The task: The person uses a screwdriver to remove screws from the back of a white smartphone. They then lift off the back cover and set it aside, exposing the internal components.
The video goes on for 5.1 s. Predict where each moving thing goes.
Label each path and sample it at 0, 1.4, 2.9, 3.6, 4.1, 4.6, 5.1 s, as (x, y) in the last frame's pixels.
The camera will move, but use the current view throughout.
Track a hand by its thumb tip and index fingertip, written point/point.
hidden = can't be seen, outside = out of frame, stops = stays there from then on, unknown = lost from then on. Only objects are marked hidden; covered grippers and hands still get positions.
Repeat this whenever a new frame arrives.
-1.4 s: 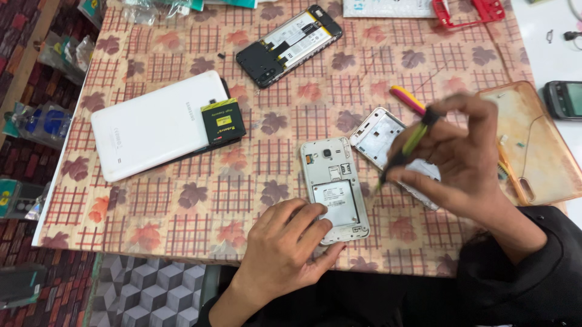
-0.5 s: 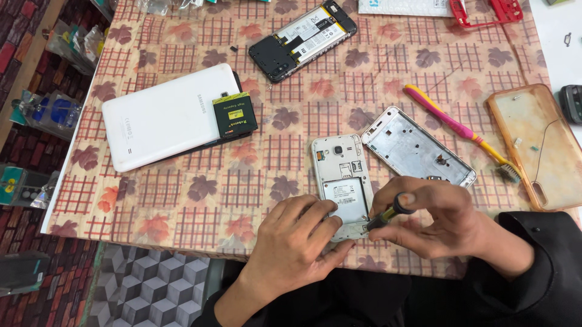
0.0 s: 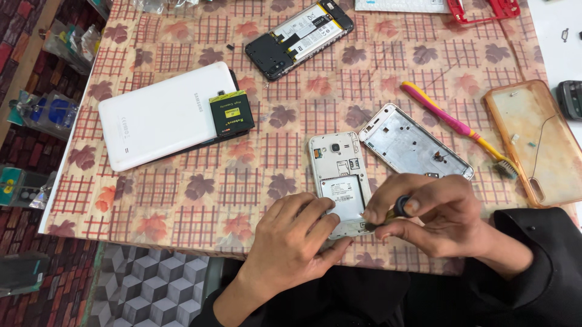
black and yellow-green screwdriver: (393, 212) (394, 214) (390, 201) (402, 165) (396, 169) (399, 159) (352, 172)
white smartphone with open battery bay: (338, 183) (339, 183) (339, 183) (346, 206) (348, 208) stops
left hand: (344, 242)/(330, 221) (346, 241)/(329, 221) (344, 242)/(329, 221) (350, 267)/(334, 243) (351, 272)/(323, 239) (355, 286)/(329, 199) (353, 283)/(323, 189)
right hand: (387, 226)/(413, 202) (397, 229)/(417, 206) (397, 212)/(416, 180) (397, 182)/(433, 143) (389, 193)/(420, 146) (388, 177)/(435, 140) (344, 192)/(372, 156)

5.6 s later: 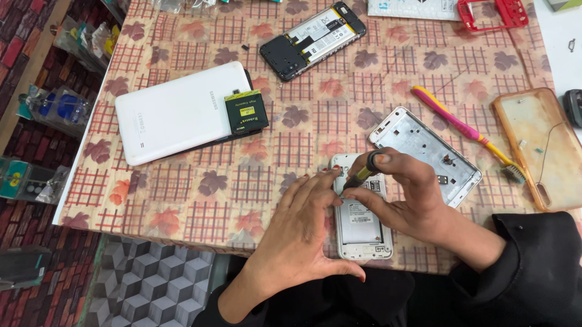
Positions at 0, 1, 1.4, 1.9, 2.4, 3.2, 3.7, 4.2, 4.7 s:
black and yellow-green screwdriver: (362, 174) (368, 175) (373, 176) (372, 177) (376, 171) (371, 180) (366, 173) (382, 150) (396, 134)
left hand: (363, 280)/(334, 195) (364, 278)/(326, 227) (365, 275)/(327, 226) (365, 274)/(326, 228) (364, 273)/(327, 229) (365, 275)/(328, 231) (366, 272)/(326, 233) stops
right hand: (352, 199)/(379, 164) (366, 196)/(390, 165) (365, 197)/(401, 161) (375, 195)/(401, 167) (366, 188)/(401, 156) (358, 206)/(390, 171) (353, 196)/(384, 156) (376, 171)/(409, 121) (389, 152)/(420, 109)

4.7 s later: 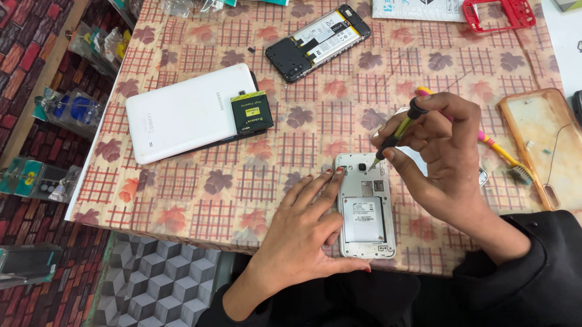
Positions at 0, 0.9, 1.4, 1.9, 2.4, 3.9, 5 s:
black and yellow-green screwdriver: (398, 133) (395, 141) (381, 156) (398, 147) (405, 146) (386, 124) (378, 125)
left hand: (368, 270)/(326, 235) (367, 271)/(326, 237) (367, 268)/(327, 231) (345, 225)/(331, 213) (362, 179)/(356, 166) (331, 157)/(335, 145) (333, 152)/(339, 148)
right hand: (391, 151)/(421, 108) (383, 160)/(416, 122) (378, 173)/(399, 146) (397, 161)/(423, 127) (404, 155)/(436, 127) (375, 133)/(414, 102) (362, 136)/(403, 109)

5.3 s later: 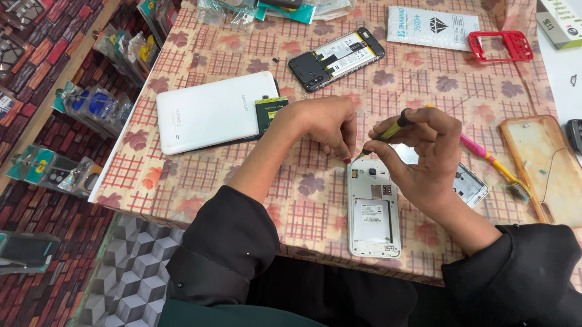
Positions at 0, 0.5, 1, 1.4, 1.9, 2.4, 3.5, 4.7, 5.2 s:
left hand: (342, 160)/(347, 155) (342, 158)/(348, 154) (342, 158)/(347, 156) (342, 158)/(347, 156) (342, 158)/(347, 156) (342, 158)/(347, 157) (346, 163)/(348, 159) (352, 168)/(347, 156) (348, 159)/(342, 154)
right hand: (373, 144)/(412, 119) (375, 143)/(414, 116) (374, 140)/(414, 114) (371, 152)/(402, 118) (374, 153)/(410, 118) (371, 150)/(406, 109) (379, 144)/(418, 106) (381, 150)/(423, 115) (382, 151)/(422, 117)

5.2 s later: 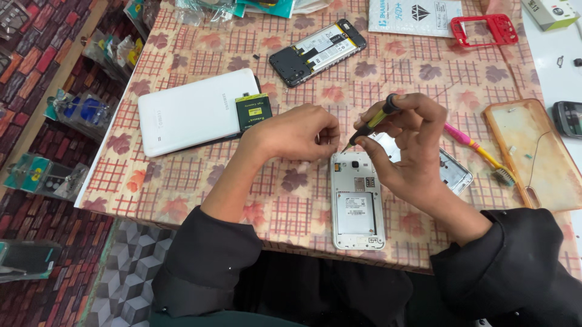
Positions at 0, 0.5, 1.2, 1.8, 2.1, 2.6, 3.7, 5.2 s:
black and yellow-green screwdriver: (374, 121) (369, 125) (364, 121) (362, 130) (361, 132) (371, 121) (364, 159) (363, 178)
left hand: (331, 151)/(325, 146) (327, 165)/(328, 150) (324, 161)/(329, 149) (324, 157)/(328, 150) (326, 156)/(329, 149) (326, 157)/(328, 152) (344, 161)/(340, 152) (348, 183)/(362, 154)
right hand: (361, 141)/(396, 105) (356, 143)/(390, 109) (358, 140)/(385, 101) (350, 146)/(380, 113) (351, 146)/(380, 118) (367, 136)/(395, 106) (359, 178)/(385, 141) (368, 189)/(379, 170)

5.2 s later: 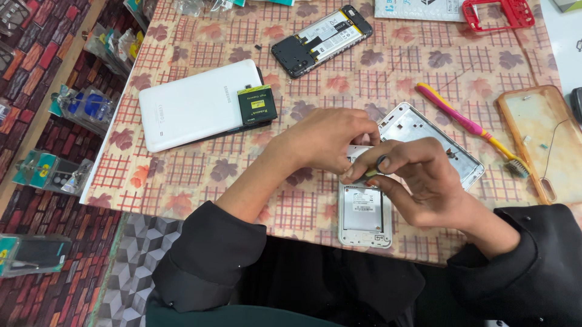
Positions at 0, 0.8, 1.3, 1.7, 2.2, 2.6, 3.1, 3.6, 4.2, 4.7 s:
black and yellow-green screwdriver: (371, 172) (411, 139) (420, 123) (421, 122) (419, 123) stops
white smartphone with open battery bay: (366, 197) (369, 193) (373, 190) (372, 192) (373, 191) (374, 192) (375, 192) (377, 190) (378, 184) (376, 184)
left hand: (355, 177)/(369, 146) (365, 186)/(398, 113) (370, 195)/(402, 109) (377, 196)/(402, 122) (376, 192)/(398, 129) (376, 189)/(394, 130) (376, 191)/(393, 141) (373, 186)/(388, 135) (377, 178)/(386, 119) (374, 177)/(383, 114)
right hand: (376, 183)/(388, 163) (382, 201)/(389, 142) (379, 195)/(396, 126) (381, 199)/(399, 137) (382, 196)/(398, 137) (380, 197)/(397, 142) (383, 194)/(401, 142) (385, 191)/(395, 138) (391, 180)/(386, 125) (386, 182)/(384, 125)

